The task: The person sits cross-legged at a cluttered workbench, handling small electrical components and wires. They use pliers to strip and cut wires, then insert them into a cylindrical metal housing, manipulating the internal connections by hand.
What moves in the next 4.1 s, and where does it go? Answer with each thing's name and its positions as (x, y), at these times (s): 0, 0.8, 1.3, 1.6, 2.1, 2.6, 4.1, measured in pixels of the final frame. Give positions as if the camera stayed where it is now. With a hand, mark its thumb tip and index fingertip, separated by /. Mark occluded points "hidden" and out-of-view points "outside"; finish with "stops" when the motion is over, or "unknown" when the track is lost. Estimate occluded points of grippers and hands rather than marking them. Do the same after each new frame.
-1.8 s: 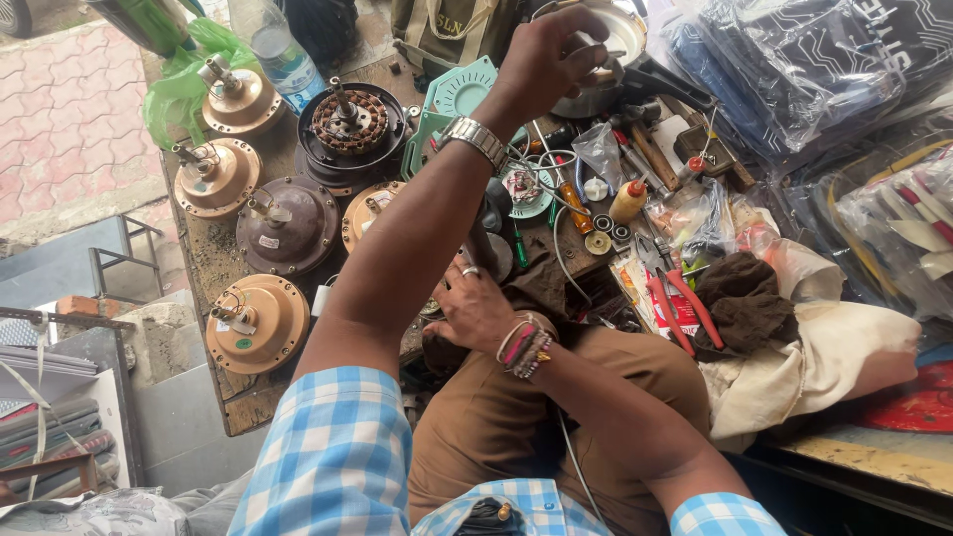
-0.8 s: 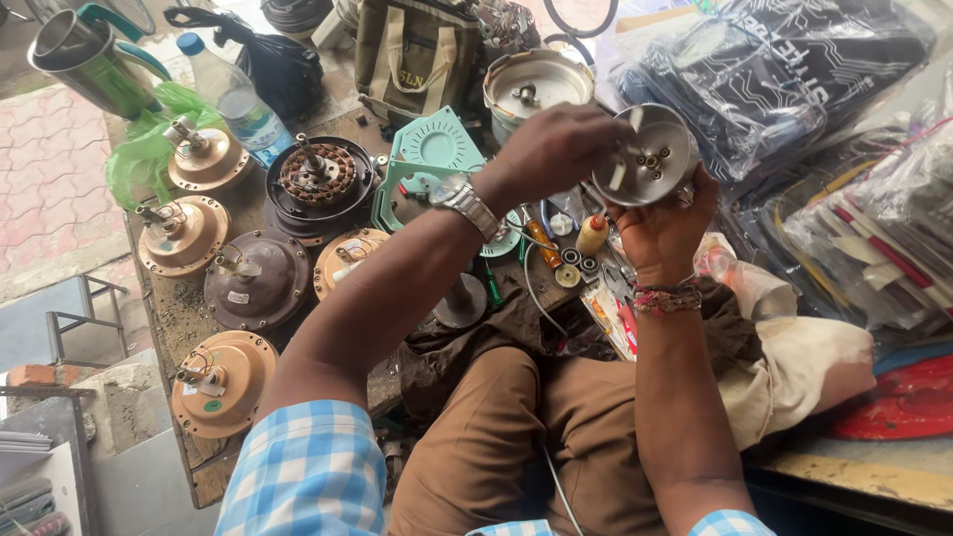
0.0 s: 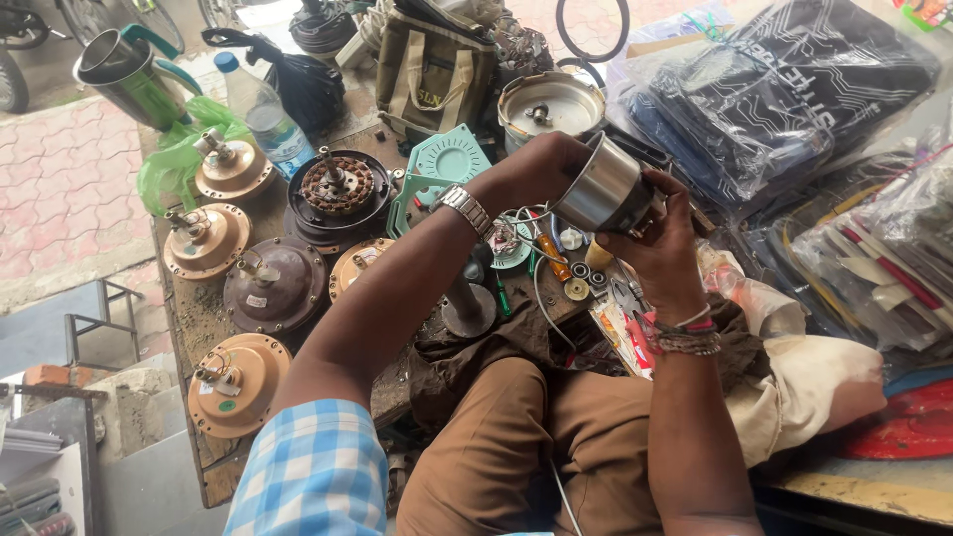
steel mixer jar with black base: (608, 186) (587, 145) (555, 81) (549, 81) (549, 81) (561, 66) (527, 223)
left hand: (585, 184)/(600, 174) (568, 134)/(587, 119) (529, 88)/(546, 68) (524, 89)/(542, 69) (528, 87)/(543, 67) (532, 79)/(542, 67) (504, 217)/(535, 196)
right hand: (609, 235)/(647, 179) (683, 205)/(613, 245) (639, 215)/(594, 244) (634, 216)/(592, 245) (623, 215)/(594, 240) (612, 218)/(611, 216) (529, 229)/(561, 148)

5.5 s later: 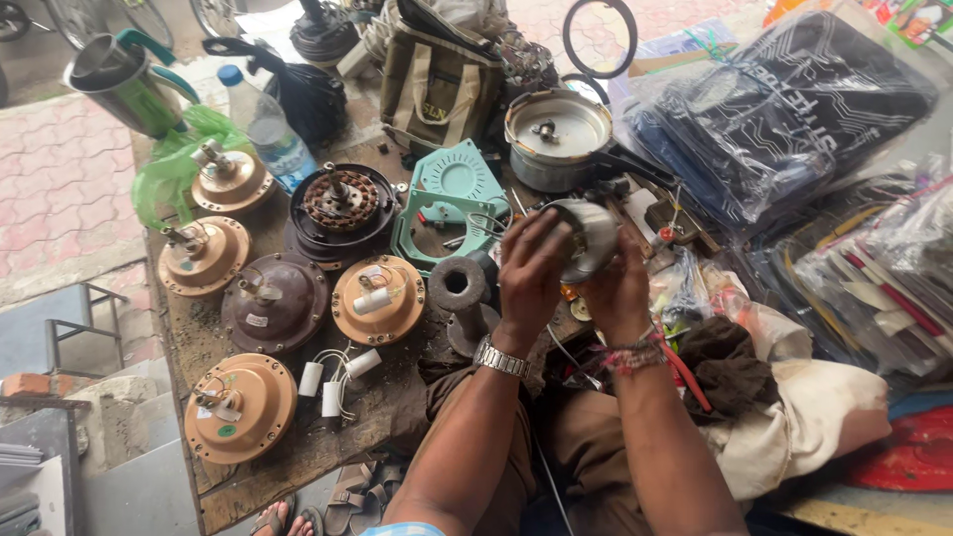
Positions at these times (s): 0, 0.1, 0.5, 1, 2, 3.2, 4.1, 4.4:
steel mixer jar with black base: (581, 240) (591, 235) (585, 239) (566, 259) (636, 254) (629, 268) (629, 268) (622, 263)
metal mixer blade with shaft: hidden (588, 238) (582, 239) (564, 242) (530, 247) (551, 260) (548, 267) (531, 250)
left hand: (546, 256)/(552, 234) (528, 254)/(534, 230) (526, 251)/(514, 227) (558, 265)/(560, 244) (520, 253)/(513, 238) (542, 260)/(547, 243) (544, 273)/(550, 254) (522, 259)/(526, 239)
right hand: (626, 231)/(601, 210) (631, 231)/(585, 219) (625, 230)/(581, 220) (590, 265)/(607, 207) (630, 280)/(643, 224) (567, 267)/(568, 261) (627, 263)/(635, 236) (604, 294)/(642, 219)

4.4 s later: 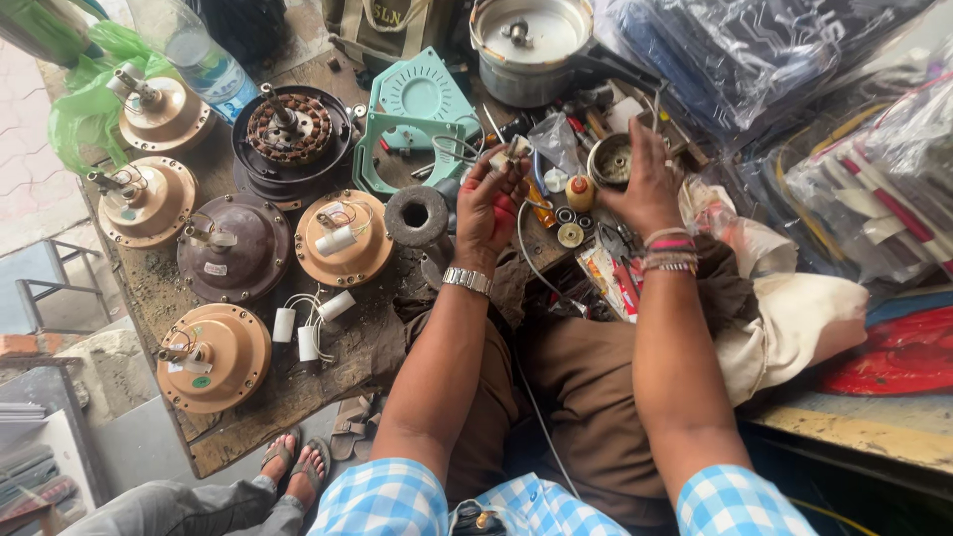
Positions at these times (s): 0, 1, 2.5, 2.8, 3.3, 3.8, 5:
steel mixer jar with black base: (612, 161) (507, 250) (507, 250) (507, 250) (507, 250) hidden (523, 192)
small yellow oil bottle with red cap: (579, 192) (579, 192) (550, 109) (558, 106) (574, 187) (564, 204) (564, 204)
left hand: (501, 163)/(505, 141) (493, 157)/(488, 135) (511, 169)/(504, 149) (511, 168)/(504, 149) (505, 169)/(495, 153) (498, 174)/(488, 154) (513, 208)/(510, 186)
right hand: (592, 200)/(635, 110) (571, 219)/(597, 168) (540, 119)/(541, 102) (544, 118)/(553, 103) (553, 196)/(570, 166) (490, 288)/(497, 224) (573, 178)/(553, 153)

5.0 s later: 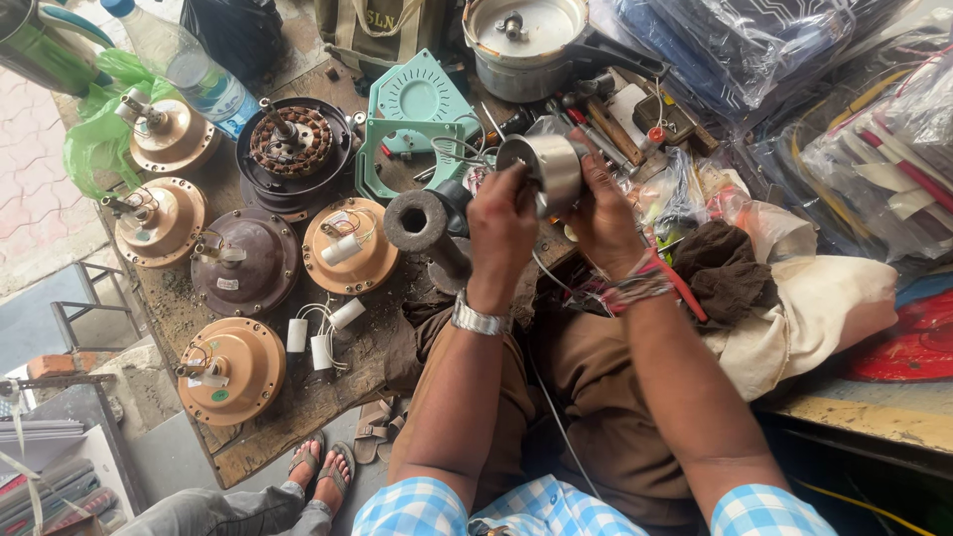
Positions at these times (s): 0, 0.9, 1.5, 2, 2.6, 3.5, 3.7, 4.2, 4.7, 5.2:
steel mixer jar with black base: (541, 173) (496, 160) (493, 170) (508, 171) (509, 180) (511, 179) (510, 183) (504, 186) stops
left hand: (531, 191)/(526, 167) (474, 162)/(497, 143) (472, 171)/(493, 150) (486, 171)/(508, 151) (495, 173)/(516, 147) (493, 180)/(513, 160) (488, 186)/(509, 168) (480, 192)/(506, 174) stops
right hand: (593, 154)/(570, 130) (551, 236)/(550, 228) (526, 258)/(534, 244) (558, 140)/(560, 126) (523, 166)/(512, 156) (656, 112)/(650, 104) (645, 118)/(645, 108) (652, 137)/(645, 123) (638, 137)/(638, 128) (528, 163)/(530, 155)

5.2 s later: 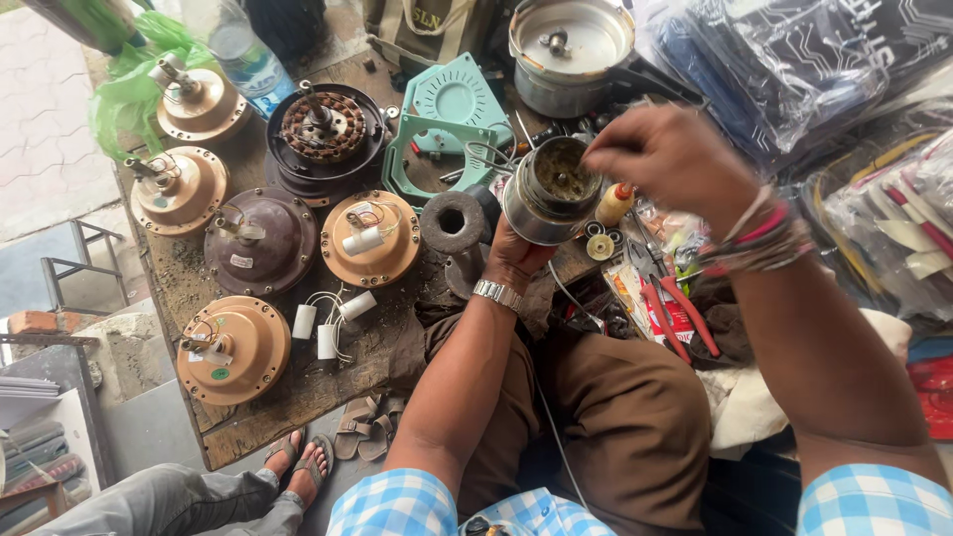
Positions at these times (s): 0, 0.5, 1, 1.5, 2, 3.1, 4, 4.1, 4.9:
round cream jar coupler: (600, 247) (600, 247) (600, 247) (600, 247) hidden (573, 178) (583, 185) stops
left hand: (533, 189)/(554, 171) (534, 193)/(554, 174) (537, 199)/(556, 176) (520, 195)/(543, 174) (508, 193)/(534, 169) (537, 199)/(553, 177) stops
right hand: (596, 163)/(596, 155) (567, 176)/(574, 169) (584, 193)/(572, 180) (632, 203)/(641, 197) (578, 269)/(589, 263) (570, 194)/(575, 177) (631, 147)/(593, 120) (646, 154)/(606, 128) (593, 174)/(596, 143)

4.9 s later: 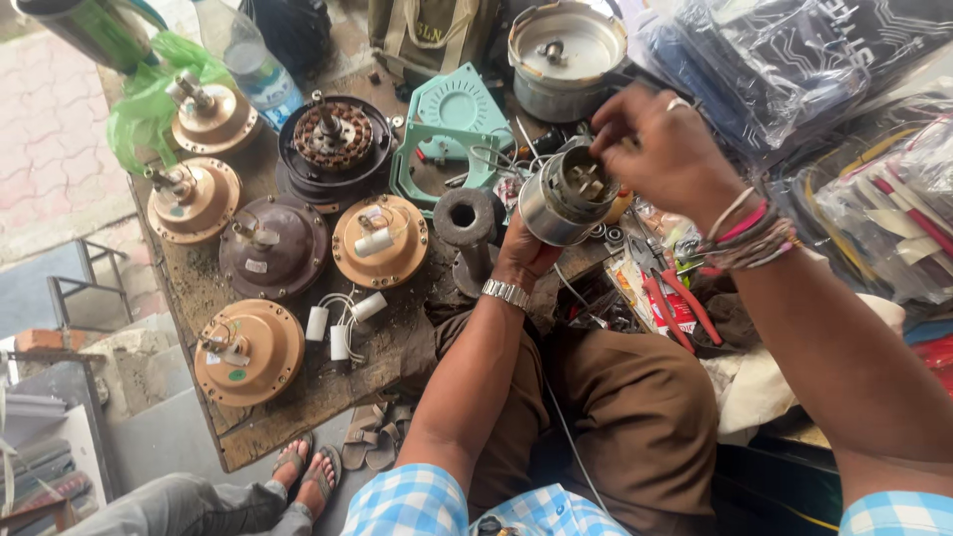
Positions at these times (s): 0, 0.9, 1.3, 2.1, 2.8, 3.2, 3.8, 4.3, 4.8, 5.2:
steel mixer jar with black base: (567, 197) (556, 200) (558, 213) (573, 209) (566, 205) (561, 211) (559, 209) (560, 211) (572, 61) (217, 456)
round cream jar coupler: (585, 182) (576, 186) (573, 198) (591, 196) (584, 198) (581, 199) (577, 195) (583, 196) hidden hidden
left hand: (548, 189)/(563, 171) (548, 192)/(565, 179) (552, 198)/(570, 183) (548, 195)/(576, 174) (552, 206)/(560, 177) (542, 199)/(560, 175) (539, 201)/(556, 180) (538, 202)/(558, 178) (552, 192)/(575, 176) (560, 191)/(584, 178)
right hand: (601, 162)/(602, 133) (578, 207)/(587, 170) (581, 212)/(566, 180) (574, 228)/(631, 130) (575, 212)/(589, 159) (585, 139)/(632, 143) (604, 131)/(654, 132) (588, 253)/(546, 151) (587, 159)/(577, 74) (280, 387)/(252, 446)

